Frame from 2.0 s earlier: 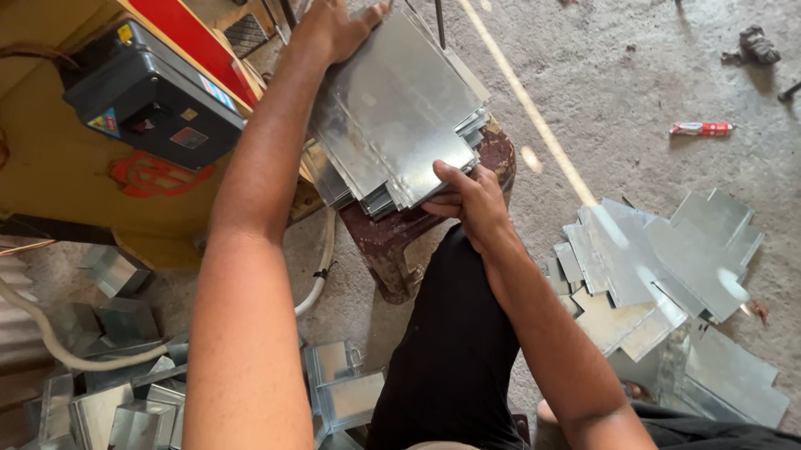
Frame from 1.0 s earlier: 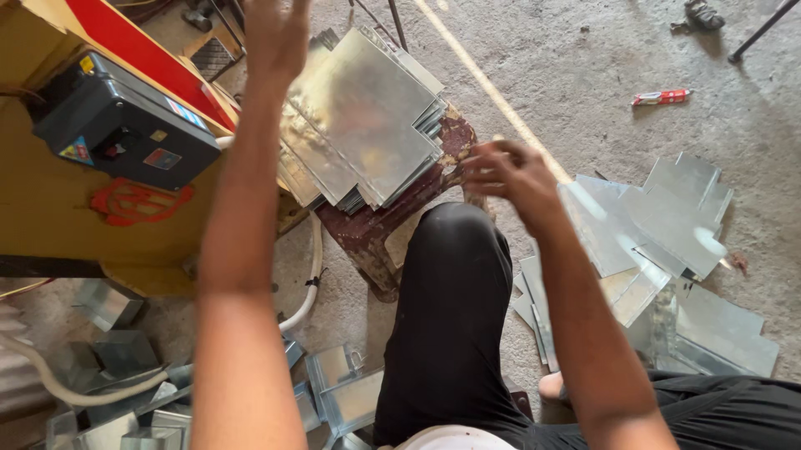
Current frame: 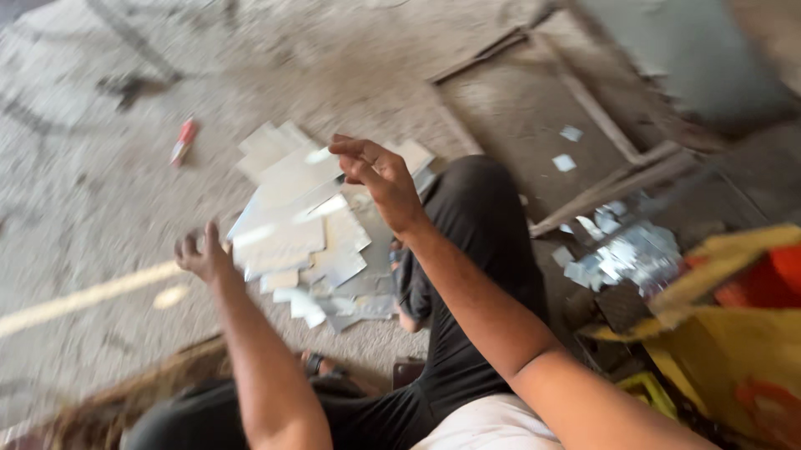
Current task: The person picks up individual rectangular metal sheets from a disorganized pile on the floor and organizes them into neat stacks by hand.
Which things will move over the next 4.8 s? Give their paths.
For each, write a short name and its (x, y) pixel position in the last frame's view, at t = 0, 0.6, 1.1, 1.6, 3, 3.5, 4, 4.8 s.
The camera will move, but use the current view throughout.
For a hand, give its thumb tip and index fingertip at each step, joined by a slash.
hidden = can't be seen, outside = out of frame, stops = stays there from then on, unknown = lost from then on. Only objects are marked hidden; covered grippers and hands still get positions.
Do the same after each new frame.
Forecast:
bundle of notched metal sheets: hidden hidden hidden (307, 218) (310, 257) (264, 273) (271, 275) (273, 277)
notched metal sheet: (285, 169) (285, 169) (285, 169) (285, 169) hidden hidden (314, 186) hidden
notched metal sheet: hidden hidden hidden hidden hidden (314, 222) (314, 222) (342, 228)
left hand: (216, 229)/(188, 236) (280, 221)/(271, 222) (310, 225)/(307, 230) (260, 248)/(295, 215) (299, 277)/(269, 298) (253, 276)/(213, 262) (265, 269)/(228, 264) (265, 269)/(233, 268)
right hand: (346, 164)/(332, 153) (538, 196)/(545, 176) (574, 176)/(576, 174) (351, 77)/(357, 61) unknown

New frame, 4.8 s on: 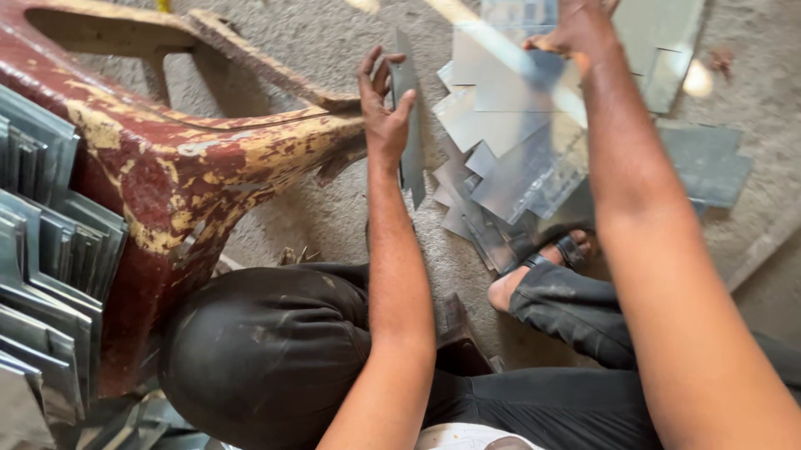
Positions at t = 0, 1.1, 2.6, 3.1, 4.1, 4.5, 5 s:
bundle of notched metal sheets: (408, 119) (412, 148) (415, 123) (424, 118) (431, 134) (434, 119) (436, 118)
notched metal sheet: (526, 172) (526, 172) (526, 172) (549, 138) (460, 105) (466, 101) (478, 108)
left hand: (411, 97)/(378, 48) (417, 93)/(406, 48) (418, 91)/(361, 38) (406, 74)/(371, 25) (429, 58)/(392, 22) (446, 58)/(401, 30) (436, 58)/(396, 31)
right hand: (530, 45)/(562, 1) (538, 59)/(540, 58) (511, 134)/(518, 114) (585, 148)/(606, 161) (436, 103)/(475, 44) (454, 92)/(476, 52) (469, 94)/(489, 61)

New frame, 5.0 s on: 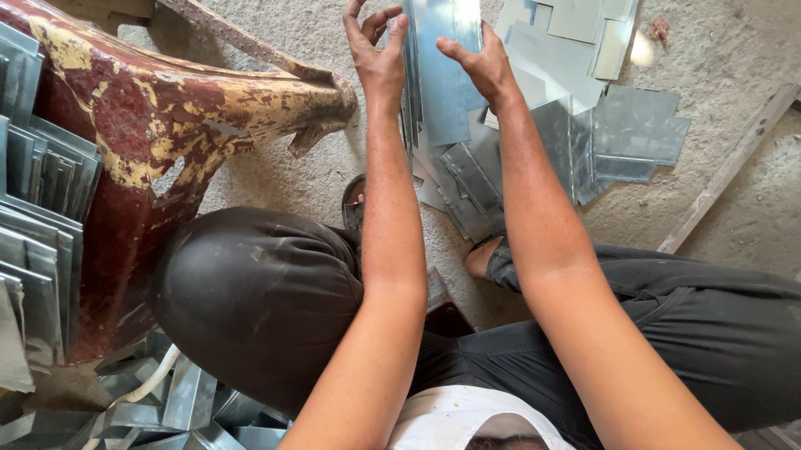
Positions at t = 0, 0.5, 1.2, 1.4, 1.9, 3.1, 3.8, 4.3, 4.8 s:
bundle of notched metal sheets: (409, 81) (420, 86) (403, 97) (398, 99) (391, 84) (396, 86) (387, 87) (394, 90) (396, 84)
notched metal sheet: (447, 69) (471, 64) (487, 68) (473, 100) hidden hidden hidden hidden hidden
notched metal sheet: (551, 69) (551, 69) (551, 69) (551, 69) (551, 69) (547, 80) (552, 79) (446, 65) hidden
left hand: (405, 20)/outside (405, 21)/outside (384, 24)/(352, 2) (393, 25)/outside (392, 29)/outside (303, 59)/(338, 35) (294, 63)/(330, 16) (358, 42)/(346, 7) (407, 41)/outside
right hand: (438, 50)/(453, 25) (431, 45)/(453, 20) (453, 69)/(454, 36) (399, 75)/(411, 48) (558, 149)/(601, 135) (392, 44)/(385, 1) (298, 69)/(341, 21) (450, 108)/(471, 80) (438, 164)/(430, 133)

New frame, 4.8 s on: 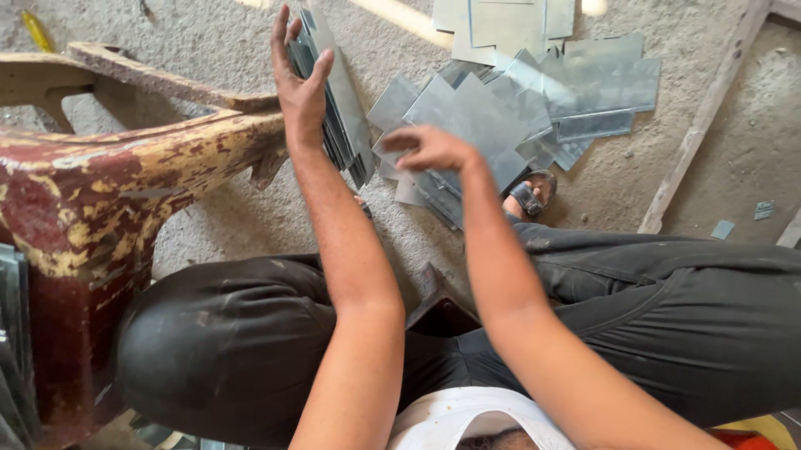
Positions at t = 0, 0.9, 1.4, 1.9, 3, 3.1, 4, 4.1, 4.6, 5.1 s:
bundle of notched metal sheets: (332, 100) (338, 102) (342, 108) (345, 102) (343, 110) (340, 107) (335, 93) (337, 88) (336, 68) (343, 90)
notched metal sheet: (473, 125) (474, 114) (371, 77) hidden hidden hidden hidden hidden hidden hidden
notched metal sheet: hidden hidden (458, 161) (428, 159) (366, 102) (343, 109) hidden hidden hidden hidden
notched metal sheet: (603, 77) (603, 77) (603, 77) (603, 77) (603, 77) (603, 77) (610, 78) (618, 72) (507, 15) hidden
left hand: (331, 55)/(282, 9) (334, 56)/(289, 17) (331, 48)/(291, 17) (338, 46)/(299, 21) (328, 47)/(288, 30) (331, 45)/(279, 30) (328, 59)/(268, 10) (328, 57)/(268, 12) (333, 35)/(265, 2) (345, 43)/(275, 13)
right hand: (401, 167)/(387, 136) (526, 73)/(537, 71) (402, 121)/(410, 108) (447, 143)/(468, 119) (354, 41)/(365, 44) (347, 50)/(340, 65) (587, 97)/(603, 40) (589, 95)/(605, 42) outside (374, 29)/(361, 47)

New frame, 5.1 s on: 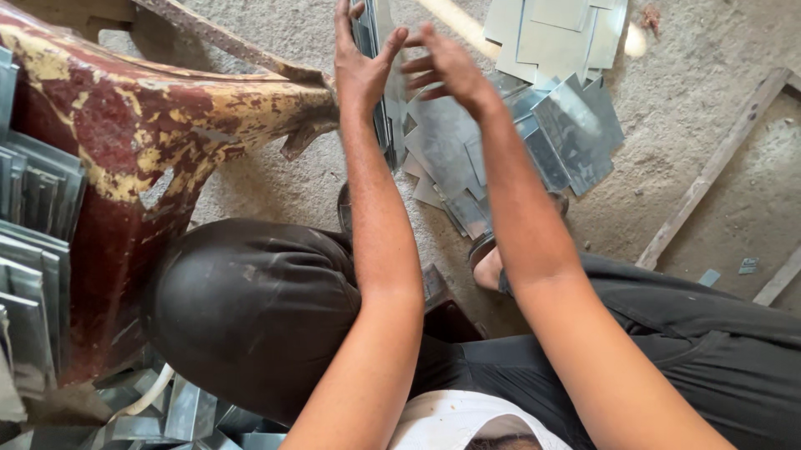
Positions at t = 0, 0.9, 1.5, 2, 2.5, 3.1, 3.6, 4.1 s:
bundle of notched metal sheets: (388, 87) (385, 74) (382, 71) (357, 72) (314, 66) (316, 109) (449, 27) outside
notched metal sheet: (576, 129) (582, 89) hidden hidden hidden hidden hidden hidden
left hand: (401, 43)/outside (385, 28)/outside (402, 44)/(336, 3) (380, 62)/outside outside (364, 21)/outside outside unknown
right hand: (433, 36)/(413, 50) (605, 65)/(623, 51) (440, 80)/(427, 86) (394, 132)/(355, 141) (380, 144)/(355, 138) (377, 147)/(359, 148) (516, 107)/(495, 93) (296, 53)/outside

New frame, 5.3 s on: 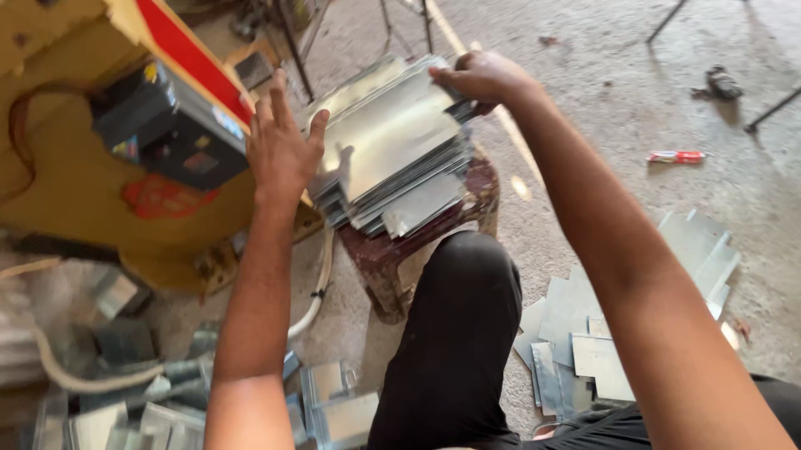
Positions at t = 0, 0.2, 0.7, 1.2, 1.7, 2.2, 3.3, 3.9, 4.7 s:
bundle of notched metal sheets: (388, 131) (385, 135) (379, 122) (323, 120) (323, 120) (323, 120) (323, 120) hidden hidden
small bundle of metal sheets: (578, 295) (578, 295) (578, 295) (578, 295) (578, 295) (586, 276) (604, 260) (597, 250) (591, 246)
notched metal sheet: (603, 363) (603, 363) (603, 363) (603, 363) (603, 363) (621, 333) (667, 296) hidden hidden
notched metal sheet: hidden hidden hidden hidden hidden hidden (740, 309) (740, 309) (724, 290)
left hand: (327, 113)/(278, 71) (365, 92)/(326, 48) (381, 84)/(353, 37) unknown
right hand: (432, 74)/(459, 90) (444, 75)/(465, 77) (581, 112)/(592, 109) (735, 263)/(724, 263) (716, 358)/(713, 362) (686, 350)/(709, 368) (668, 294)/(690, 287) (655, 348)/(663, 365) (669, 339)/(671, 345)

